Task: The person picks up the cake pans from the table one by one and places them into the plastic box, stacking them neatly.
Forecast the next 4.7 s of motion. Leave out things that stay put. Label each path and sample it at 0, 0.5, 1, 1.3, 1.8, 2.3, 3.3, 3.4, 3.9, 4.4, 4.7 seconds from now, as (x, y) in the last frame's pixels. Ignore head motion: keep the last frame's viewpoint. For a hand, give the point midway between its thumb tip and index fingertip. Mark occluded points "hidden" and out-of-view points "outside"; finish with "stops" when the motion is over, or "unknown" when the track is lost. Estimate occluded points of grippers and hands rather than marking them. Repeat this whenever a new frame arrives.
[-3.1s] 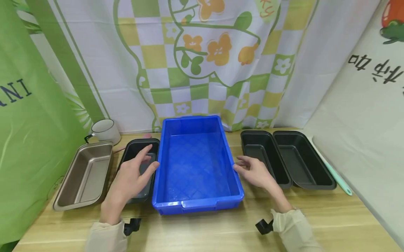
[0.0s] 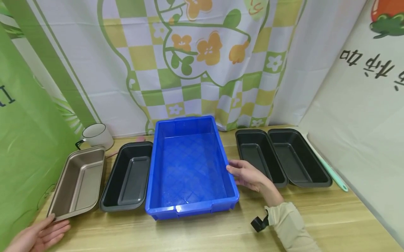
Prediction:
gold loaf pan: hidden (77, 182) (67, 182) (63, 175) (88, 153) (128, 137) (179, 145) (181, 146) (188, 147) (191, 152) (189, 152)

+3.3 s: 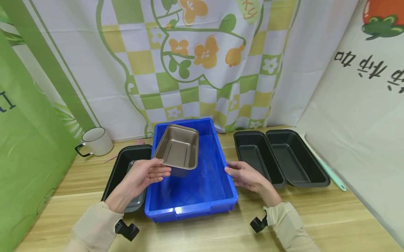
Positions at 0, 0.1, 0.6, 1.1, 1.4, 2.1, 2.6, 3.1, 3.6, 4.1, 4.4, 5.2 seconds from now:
gold loaf pan: (177, 147) (179, 148) (187, 149) (189, 154) (188, 154) stops
left hand: (167, 162) (171, 160) (182, 164) (183, 180) (180, 180) (171, 170) (145, 172) (113, 183) (101, 195) (107, 209) (110, 210) (115, 210)

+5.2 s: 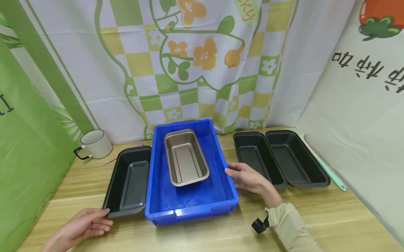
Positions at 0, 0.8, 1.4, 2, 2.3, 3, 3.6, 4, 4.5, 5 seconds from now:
black loaf pan: (128, 181) (129, 183) (119, 174) (114, 158) (121, 147) (150, 138) (174, 148) (183, 152) (184, 151) (187, 154)
left hand: (114, 213) (116, 217) (114, 205) (114, 193) (121, 183) (148, 170) (166, 171) (174, 170) (173, 172) (175, 177)

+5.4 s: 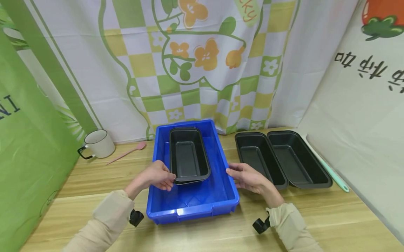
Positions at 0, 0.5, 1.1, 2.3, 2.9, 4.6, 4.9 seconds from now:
left hand: (178, 180) (177, 175) (158, 163) (158, 173) stops

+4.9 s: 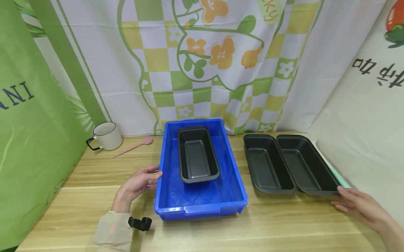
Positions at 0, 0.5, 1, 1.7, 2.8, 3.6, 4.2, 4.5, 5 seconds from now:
black loaf pan: (308, 165) (309, 165) (309, 165) (314, 157) (293, 136) (254, 133) (228, 140) (215, 143) (203, 148)
right hand: (340, 187) (335, 190) (338, 189) (338, 182) (315, 167) (277, 164) (252, 162) (238, 162) (224, 162)

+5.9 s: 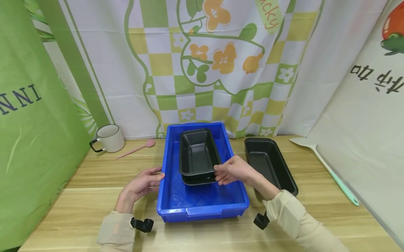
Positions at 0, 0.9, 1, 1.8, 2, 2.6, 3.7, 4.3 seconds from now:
right hand: (218, 172) (220, 173) (221, 171) (228, 162) (236, 162) (266, 169) (300, 181) (295, 192)

